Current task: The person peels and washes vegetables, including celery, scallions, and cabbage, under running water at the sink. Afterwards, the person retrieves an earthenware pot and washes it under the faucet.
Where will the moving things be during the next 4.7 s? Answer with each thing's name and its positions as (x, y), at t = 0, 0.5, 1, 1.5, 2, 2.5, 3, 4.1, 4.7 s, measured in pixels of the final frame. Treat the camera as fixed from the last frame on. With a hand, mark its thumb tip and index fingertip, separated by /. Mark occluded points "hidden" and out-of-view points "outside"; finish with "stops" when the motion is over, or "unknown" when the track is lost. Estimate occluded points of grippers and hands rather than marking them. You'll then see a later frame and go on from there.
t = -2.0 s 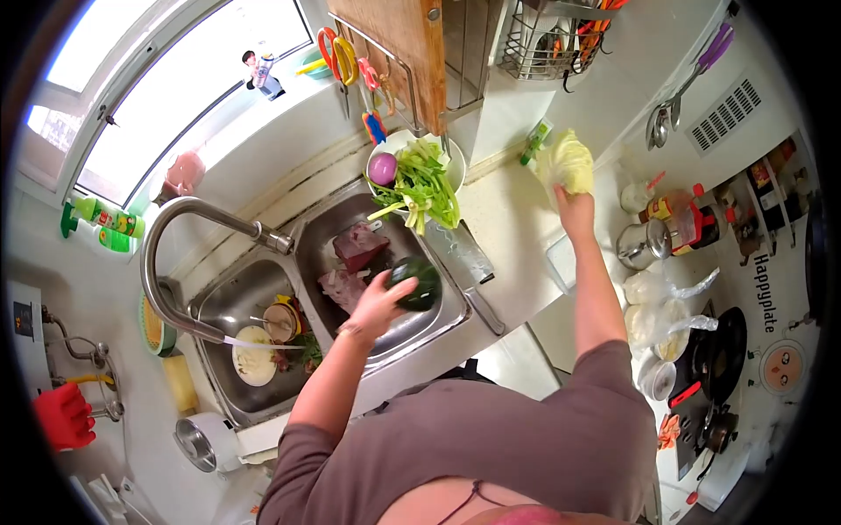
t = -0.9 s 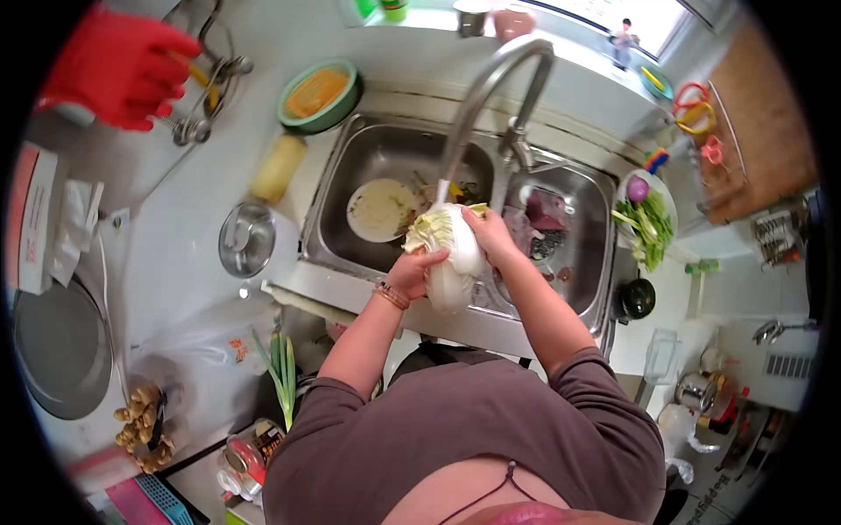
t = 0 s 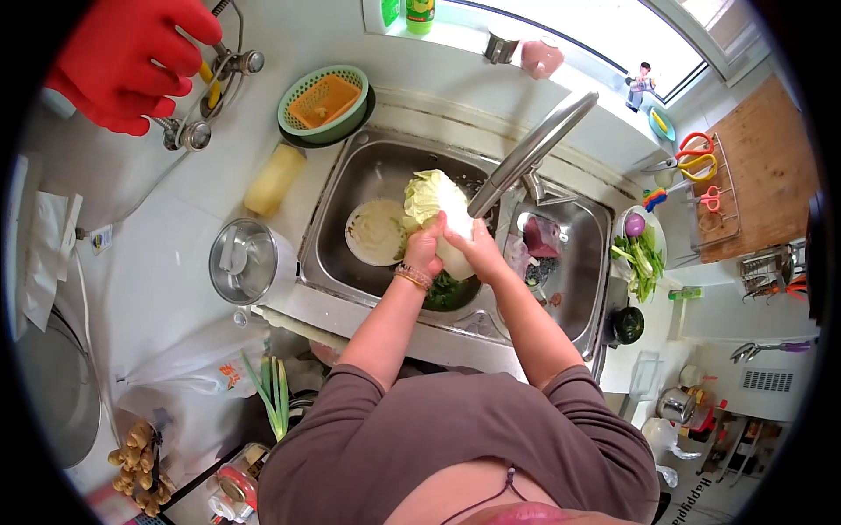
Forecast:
napa cabbage: (442, 217) (440, 210) (434, 220) (441, 226) (449, 238) (449, 232) (430, 237) (422, 210) (452, 214)
left hand: (437, 211)/(449, 211) (423, 207)/(455, 207) (421, 218)/(454, 219) (405, 225)/(443, 215) (422, 209)/(444, 205) (407, 209)/(431, 204) (400, 216)/(413, 208) (401, 218)/(436, 218) (467, 232)/(467, 225)
right hand: (447, 233)/(463, 210) (444, 289)/(443, 247) (447, 281)/(431, 256) (460, 242)/(457, 228) (459, 249)/(461, 235) (478, 241)/(469, 231) (454, 262)/(453, 241) (435, 242)/(443, 235) (471, 277)/(472, 246)

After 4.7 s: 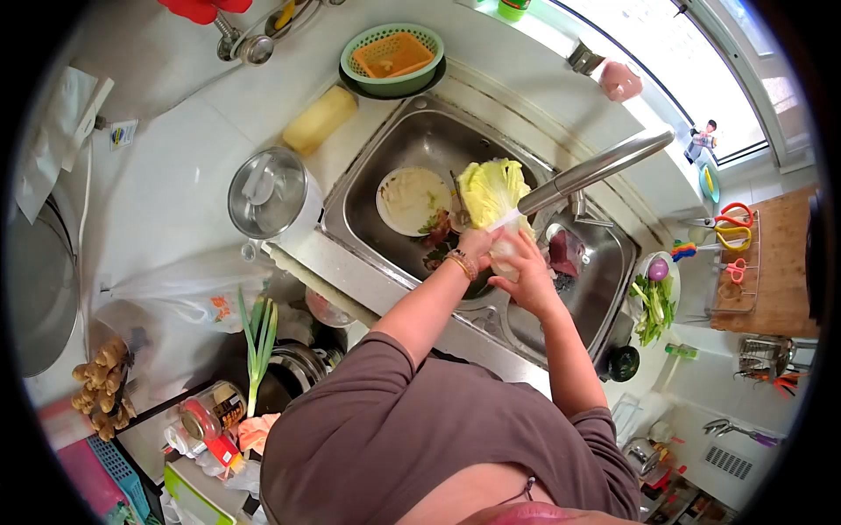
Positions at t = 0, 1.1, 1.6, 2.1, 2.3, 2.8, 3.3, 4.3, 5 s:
napa cabbage: (495, 203) (484, 216) (439, 195) (454, 198) (462, 194) (556, 243) (680, 302) (667, 303) (667, 303)
left hand: (503, 226)/(505, 219) (478, 218)/(486, 216) (456, 210)/(464, 204) (459, 209)/(467, 212) (473, 204)/(482, 204) (507, 209)/(522, 205) (512, 222)/(517, 209) (467, 205)/(465, 201) (456, 259)/(455, 254)
right hand: (499, 271)/(509, 241) (525, 241)/(525, 234) (477, 226)/(477, 222) (464, 230)/(469, 227) (491, 242)/(495, 227) (606, 305)/(617, 284) (671, 337)/(686, 324) (579, 306)/(584, 295) (548, 301)/(551, 293)

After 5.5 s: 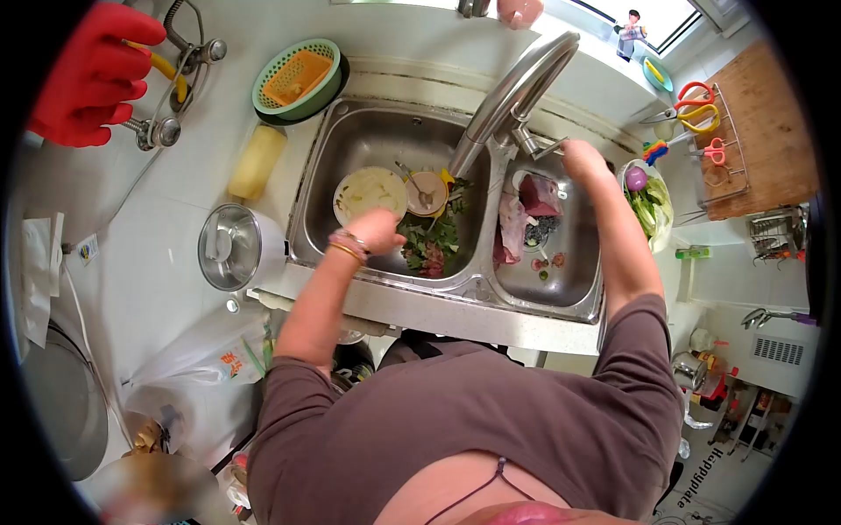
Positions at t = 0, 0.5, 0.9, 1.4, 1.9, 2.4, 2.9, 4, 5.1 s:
steel pot with lid: hidden hidden (348, 466) (348, 466) (348, 466) (348, 466) (346, 467) (395, 493) (397, 500)
left hand: (401, 237)/(396, 220) (475, 270)/(476, 248) (501, 320)/(494, 296) (429, 475)/(424, 469) (433, 486)/(432, 485) (419, 465)/(418, 463) (357, 489)/(357, 482) (414, 508)/(418, 509) (413, 511)/(415, 512)
right hand: (568, 159)/(566, 156) (530, 269)/(523, 250) (540, 306)/(526, 295) (460, 452)/(454, 454) (409, 451)/(410, 454) (400, 441)/(400, 442) (352, 475)/(342, 473) (304, 468)/(301, 461) (410, 469)/(403, 461)

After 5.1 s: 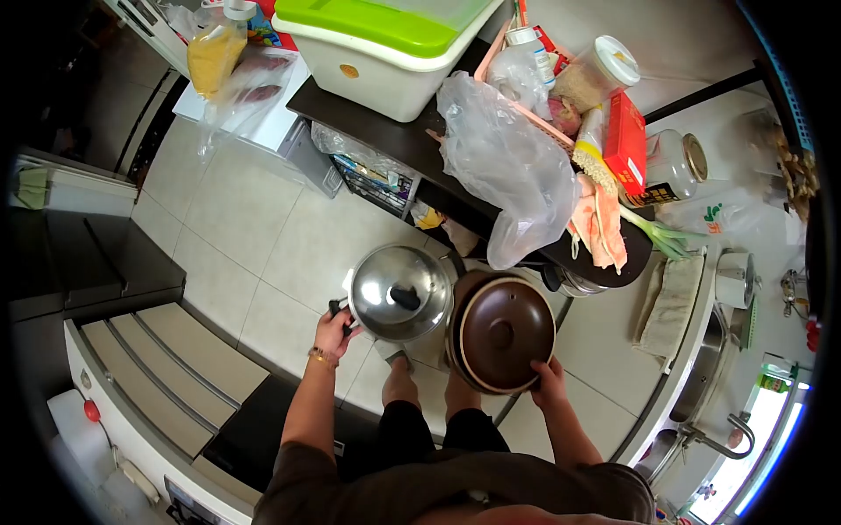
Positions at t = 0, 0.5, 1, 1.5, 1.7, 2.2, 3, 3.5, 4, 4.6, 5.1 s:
steel pot with lid: (399, 294) (481, 247) (480, 252) (497, 245) (497, 245) (497, 245) hidden hidden hidden hidden hidden
brown earthenware pot: (491, 331) (519, 369) (536, 372) (573, 392) (612, 427) (679, 441) (696, 431) (699, 430) (702, 427) (707, 412) (719, 394)
brown earthenware lid: (506, 335) (528, 376) (541, 379) (570, 398) (599, 425) (665, 461) outside outside outside outside outside
left hand: (350, 311)/(347, 315) (434, 246)/(429, 248) (434, 219)/(438, 223) (546, 316)/(535, 329) (635, 376)/(616, 390) (691, 432)/(688, 419) (719, 405)/(708, 416) (717, 410)/(707, 416) (716, 412)/(708, 414) (718, 393)/(710, 397) (730, 375)/(721, 380)
right hand: (535, 361)/(535, 348) (555, 403)/(555, 389) (571, 406)/(570, 394) (593, 436)/(593, 423) (617, 461)/(614, 448) (660, 490)/(669, 479) outside outside outside (668, 504)/(667, 504) (691, 461)/(691, 461)

